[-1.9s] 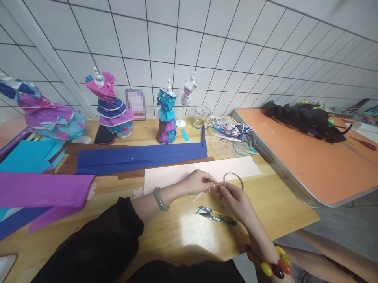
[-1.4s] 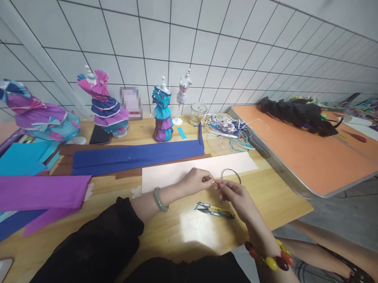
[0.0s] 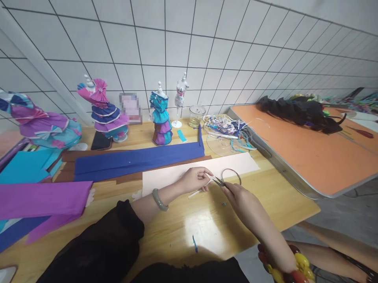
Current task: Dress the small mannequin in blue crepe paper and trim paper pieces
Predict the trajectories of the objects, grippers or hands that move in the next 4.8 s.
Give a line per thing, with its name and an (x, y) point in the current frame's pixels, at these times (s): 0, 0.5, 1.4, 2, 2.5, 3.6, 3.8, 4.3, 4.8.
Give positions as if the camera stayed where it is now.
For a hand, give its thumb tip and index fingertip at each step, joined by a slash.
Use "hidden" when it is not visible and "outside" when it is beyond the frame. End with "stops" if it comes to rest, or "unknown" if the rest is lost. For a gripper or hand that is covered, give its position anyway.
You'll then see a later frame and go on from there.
yellow-handled thread snips: (221, 183) (220, 181) (219, 181) (219, 186) (210, 194) (205, 207) (199, 214) (206, 214) (206, 214)
thin white tape strip: (200, 189) (199, 191) (198, 190) (196, 190) (189, 198) (194, 198) (194, 194) (205, 186) (204, 187)
left hand: (212, 181)/(213, 177) (213, 183)/(216, 179) (212, 184)/(216, 178) (212, 180)/(212, 169) (213, 189)/(212, 170) (211, 189)/(211, 167) (210, 188)/(210, 166) (209, 184)/(214, 166) (207, 181)/(210, 162)
right hand: (224, 188)/(221, 189) (221, 186)/(221, 189) (219, 187)/(220, 187) (221, 191)/(219, 185) (217, 200)/(213, 191) (208, 212)/(206, 206) (201, 219)/(199, 212) (218, 189)/(216, 191) (226, 190)/(223, 189)

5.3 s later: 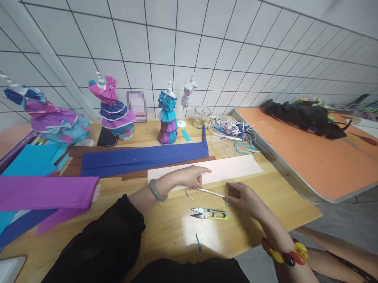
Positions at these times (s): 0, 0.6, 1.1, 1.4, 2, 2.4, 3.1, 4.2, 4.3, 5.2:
thin white tape strip: (207, 191) (186, 201) stops
left hand: (200, 189)/(212, 172) (204, 167)/(208, 163) (196, 145)/(198, 141) (194, 144)/(197, 139) (194, 140)/(198, 141) (194, 138)/(196, 140) (195, 138)/(199, 139) (195, 141)/(200, 141) (195, 141)/(200, 141) (196, 143)/(201, 144)
right hand: (225, 196)/(226, 192) (226, 171)/(225, 173) (198, 144)/(199, 145) (198, 142)/(197, 142) (198, 143)/(197, 142) (201, 140)/(201, 139) (198, 139)/(198, 141) (199, 140)/(199, 146) stops

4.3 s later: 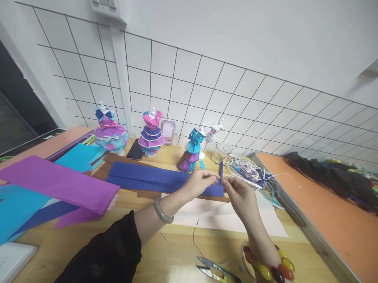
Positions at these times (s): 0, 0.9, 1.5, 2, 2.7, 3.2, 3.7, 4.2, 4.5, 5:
left hand: (218, 178)/(222, 179) (218, 180)/(223, 182) (218, 178)/(221, 179) (222, 182)/(223, 182) (219, 180)/(223, 183) (218, 180)/(220, 178) (197, 158)/(194, 159) (195, 155)/(193, 157) stops
right hand: (223, 179)/(221, 183) (221, 180)/(220, 185) (222, 180)/(222, 185) (222, 181)/(221, 184) (221, 180)/(219, 184) (222, 179)/(221, 185) (215, 167)/(214, 172) (205, 159)/(204, 163) (203, 155)/(201, 158) (200, 153)/(198, 156)

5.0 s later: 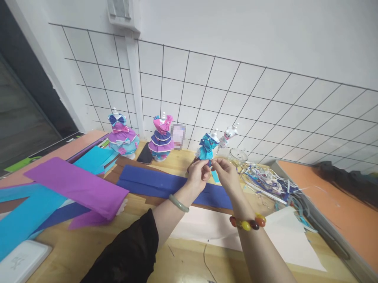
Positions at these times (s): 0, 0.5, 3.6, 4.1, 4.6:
small pale paper flower: (122, 206) (122, 206) (124, 202) (133, 206) (214, 181)
right hand: (212, 160)/(210, 163) (211, 159)/(209, 164) (125, 208)/(129, 210) (139, 202)/(141, 206) (219, 186)/(218, 188)

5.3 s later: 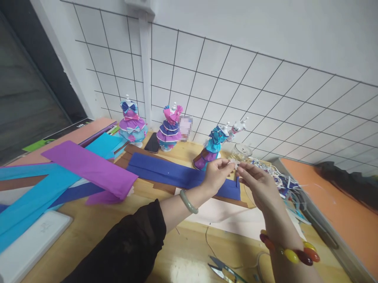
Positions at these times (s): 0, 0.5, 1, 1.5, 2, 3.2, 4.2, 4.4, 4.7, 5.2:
thin white tape strip: (207, 241) (207, 241) (207, 241) (207, 241) (207, 241) (207, 241) (207, 241) (220, 244) (229, 237) (237, 245)
small pale paper flower: (235, 165) (230, 158) (219, 152) (217, 151) stops
left hand: (236, 164)/(235, 169) (222, 157)/(222, 160) (218, 153)/(215, 157) (216, 153)/(213, 159) (215, 154)/(212, 159) (209, 156)/(210, 158) (257, 239)/(253, 239) (254, 239)/(251, 241) (256, 247)/(246, 247) (245, 250)/(247, 252)
right hand: (238, 169)/(238, 165) (233, 159)/(232, 159) (223, 153)/(222, 153) (219, 151)/(219, 152) (220, 150)/(219, 152) (288, 148)/(277, 151) (262, 264)/(258, 274) (268, 263)/(263, 269) (267, 258)/(262, 260) (261, 255)/(253, 257)

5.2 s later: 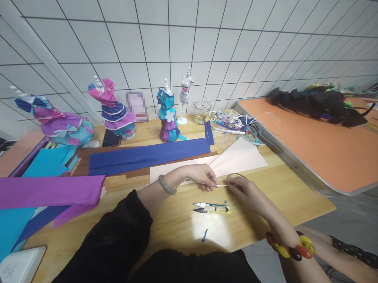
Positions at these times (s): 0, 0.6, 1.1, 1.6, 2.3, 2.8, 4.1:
thin white tape strip: (219, 186) (212, 185) (216, 187) (212, 189) stops
left hand: (215, 189)/(217, 189) (220, 185)/(223, 183) (222, 185)/(226, 184) (221, 186)/(224, 184) (225, 186)/(229, 179) (222, 185)/(226, 183) (223, 184)/(224, 180)
right hand: (229, 186)/(225, 189) (238, 183)/(235, 178) (228, 185)/(226, 183) (228, 182)/(227, 186) (227, 183)/(225, 187) (226, 183)/(225, 187) (214, 214)/(207, 210)

